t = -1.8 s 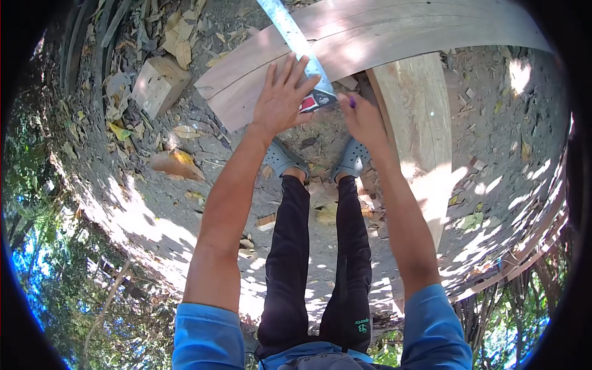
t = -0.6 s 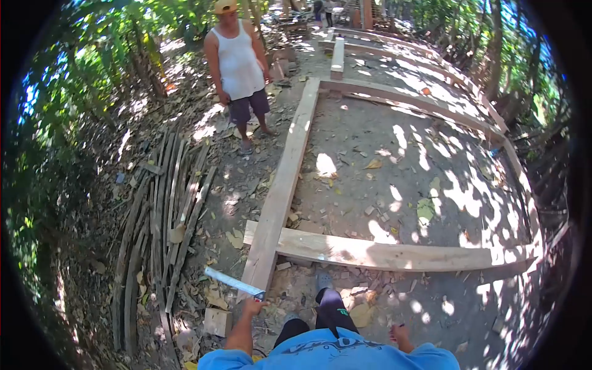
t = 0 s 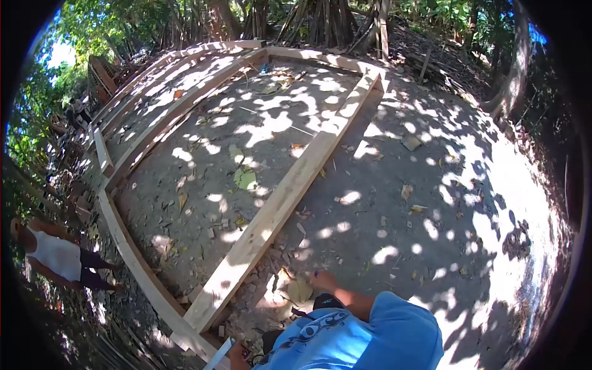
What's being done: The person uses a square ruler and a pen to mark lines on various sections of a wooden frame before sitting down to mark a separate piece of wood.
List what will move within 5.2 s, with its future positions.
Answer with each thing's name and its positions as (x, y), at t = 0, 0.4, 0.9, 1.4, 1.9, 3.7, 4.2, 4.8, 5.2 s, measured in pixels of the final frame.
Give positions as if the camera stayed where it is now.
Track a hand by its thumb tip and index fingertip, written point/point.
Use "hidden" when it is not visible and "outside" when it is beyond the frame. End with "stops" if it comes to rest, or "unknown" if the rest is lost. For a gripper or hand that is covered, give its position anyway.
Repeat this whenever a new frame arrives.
metal try square with red and black handle: (219, 354) (279, 229) (269, 214) (314, 138) (328, 135) (371, 59) (372, 56) (391, 47) (394, 47)
purple pen: (358, 222) (402, 158) (401, 130) (400, 114) (425, 29) hidden hidden hidden (398, 49)
left hand: (242, 336)/(244, 344) (306, 248)/(295, 250) (300, 206)/(292, 215) (338, 144)/(331, 149) (346, 132)/(340, 139) (382, 62)/(380, 65) (382, 59)/(381, 61) (402, 49)/(400, 51) (403, 48)/(399, 51)
right hand: (308, 272)/(315, 270) (395, 152)/(400, 142) (385, 227)/(387, 235) (402, 106)/(397, 113) (425, 35)/(420, 28) (406, 49)/(405, 52) (414, 71)/(415, 73) (397, 49)/(397, 51) (398, 49)/(398, 50)

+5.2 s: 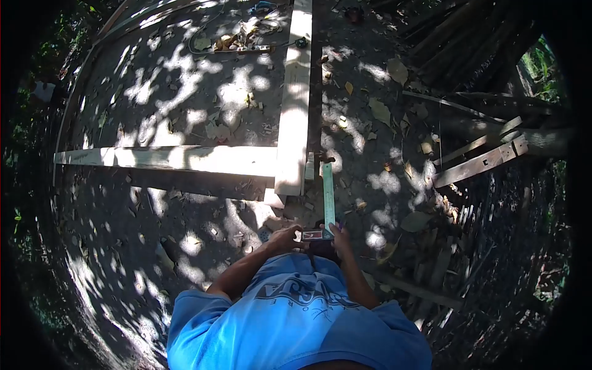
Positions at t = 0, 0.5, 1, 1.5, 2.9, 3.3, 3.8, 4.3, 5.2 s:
metal try square with red and black handle: (329, 205) (360, 168) (334, 150) (330, 157) (335, 161) (329, 164) (329, 178) (330, 178) (324, 172)
purple pen: (339, 227) (380, 179) (350, 149) hidden (339, 152) (327, 157) (326, 174) (326, 174) (330, 159)
left hand: (307, 248)/(301, 231) (306, 219)/(298, 224) (354, 218)/(336, 211) (350, 214)/(335, 209) (317, 179)/(319, 180) (338, 187)/(339, 191) (346, 190)/(350, 191) (345, 190)/(348, 192) (309, 192)/(308, 192)
right hand: (331, 224)/(326, 224) (378, 178)/(378, 182) (347, 150)/(351, 152) (341, 155)/(345, 156) (334, 160)/(337, 160) (324, 161)/(326, 164) (323, 178)/(327, 178) (324, 178)/(328, 177) (325, 160)/(326, 164)

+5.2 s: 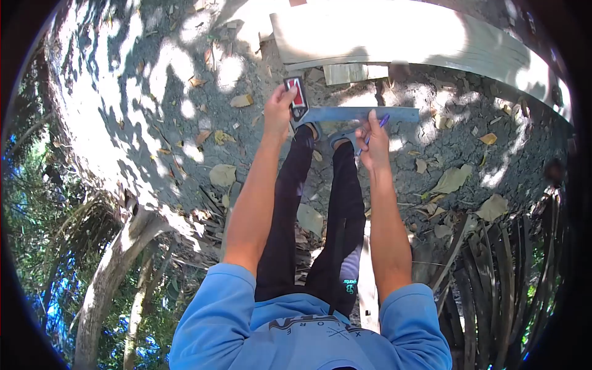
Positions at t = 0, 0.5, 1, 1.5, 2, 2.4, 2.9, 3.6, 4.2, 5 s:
metal try square with red and black handle: (348, 114) (356, 75) (362, 74) (362, 72) (366, 73) (366, 74) (365, 74) (362, 187) (196, 104) (369, 53)
purple pen: (378, 126) (389, 83) (389, 89) (385, 79) (345, 144) (332, 145) (330, 148) (354, 218) hidden hidden
left hand: (291, 88)/(294, 85) (312, 63)/(298, 58) (323, 64)/(307, 65) (324, 65)/(312, 71) (324, 61)/(312, 70) (324, 63)/(312, 72) (321, 63)/(309, 71) (322, 197)/(317, 203) (196, 137)/(215, 139) (351, 142)/(346, 150)
right hand: (376, 112)/(366, 115) (377, 75)/(375, 80) (383, 73)/(381, 78) (376, 69)/(371, 74) (339, 135)/(331, 136) (326, 138)/(319, 140) (320, 144)/(314, 148) (363, 207)/(349, 206) unknown

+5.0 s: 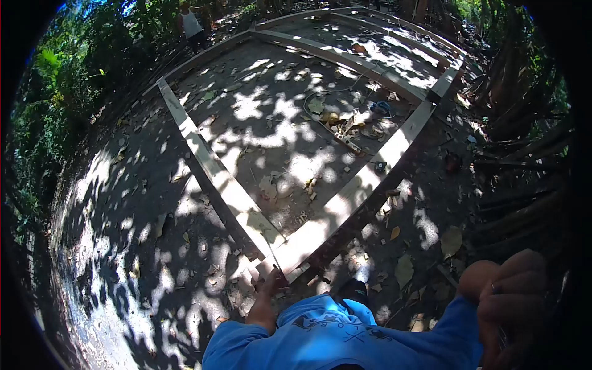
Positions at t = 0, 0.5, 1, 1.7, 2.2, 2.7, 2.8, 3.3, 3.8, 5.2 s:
metal try square with red and black handle: (275, 259) (340, 222) (344, 196) (384, 157) (415, 112) (447, 91) (449, 90) (460, 79) (454, 76) (466, 56)
purple pen: (503, 338) hidden hidden (512, 96) (486, 82) (490, 91) (491, 92) (493, 97) hidden hidden
left hand: (280, 271)/(284, 276) (347, 231)/(349, 237) (348, 215)/(349, 223) (385, 166)/(386, 172) (423, 116)/(425, 123) (449, 94)/(447, 94) (450, 91)/(449, 91) (463, 82)/(464, 83) (456, 79)/(457, 80) (465, 54)/(465, 56)

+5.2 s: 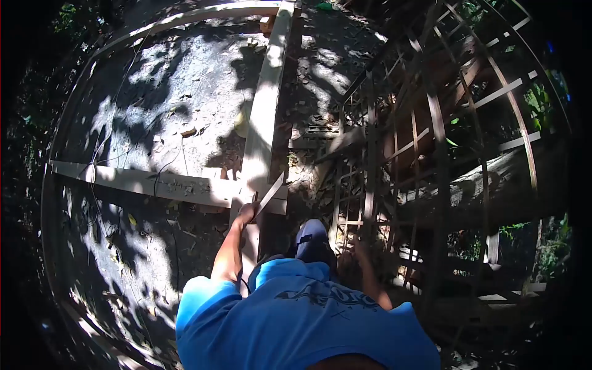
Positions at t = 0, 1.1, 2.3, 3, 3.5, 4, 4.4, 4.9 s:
metal try square with red and black handle: (267, 197) (290, 46) outside (292, 5) stops
left hand: (258, 202)/(259, 208) (275, 48)/(275, 55) outside/(296, 2) (288, 8)/(287, 10) (288, 7)/(291, 6) (288, 7)/(288, 8) (287, 6)/(289, 7) (296, 2)/(296, 3)
right hand: (354, 235)/(346, 243) (340, 60)/(343, 66) outside outside/(296, 1) (293, 1)/(297, 1) outside outside outside

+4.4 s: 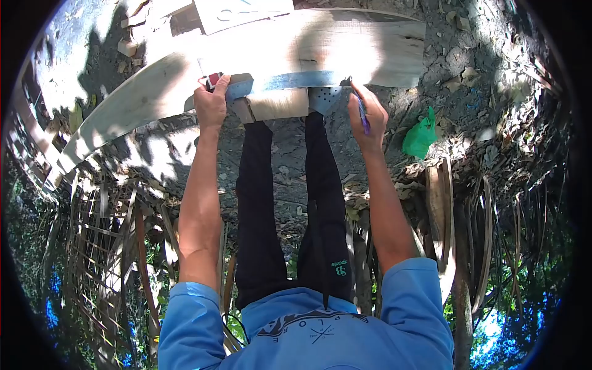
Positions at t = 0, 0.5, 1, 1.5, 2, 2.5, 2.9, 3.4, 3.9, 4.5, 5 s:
metal try square with red and black handle: (278, 82) (284, 61) (340, 54) (334, 44) (341, 46) (340, 47) (340, 44) (341, 39) (347, 49) (323, 205) hidden
purple pen: (361, 109) (316, 121) (357, 103) (350, 93) (354, 96) (354, 94) (399, 98) (369, 88) (359, 102) hidden hidden
left hand: (228, 76)/(225, 82) (246, 120)/(253, 114) (321, 133)/(311, 110) (321, 111)/(339, 76) (322, 107)/(345, 76) (320, 110)/(344, 76) (323, 108)/(343, 77) (331, 106)/(345, 75) (334, 117)/(343, 83) (381, 246)/(363, 221) unknown
right hand: (355, 97)/(357, 85) (301, 121)/(300, 118) (339, 103)/(338, 106) (334, 93)/(334, 96) (340, 95)/(338, 95) (340, 94)/(335, 93) (397, 86)/(386, 81) (363, 80)/(364, 68) (348, 100)/(339, 104) (442, 248)/(439, 224) unknown

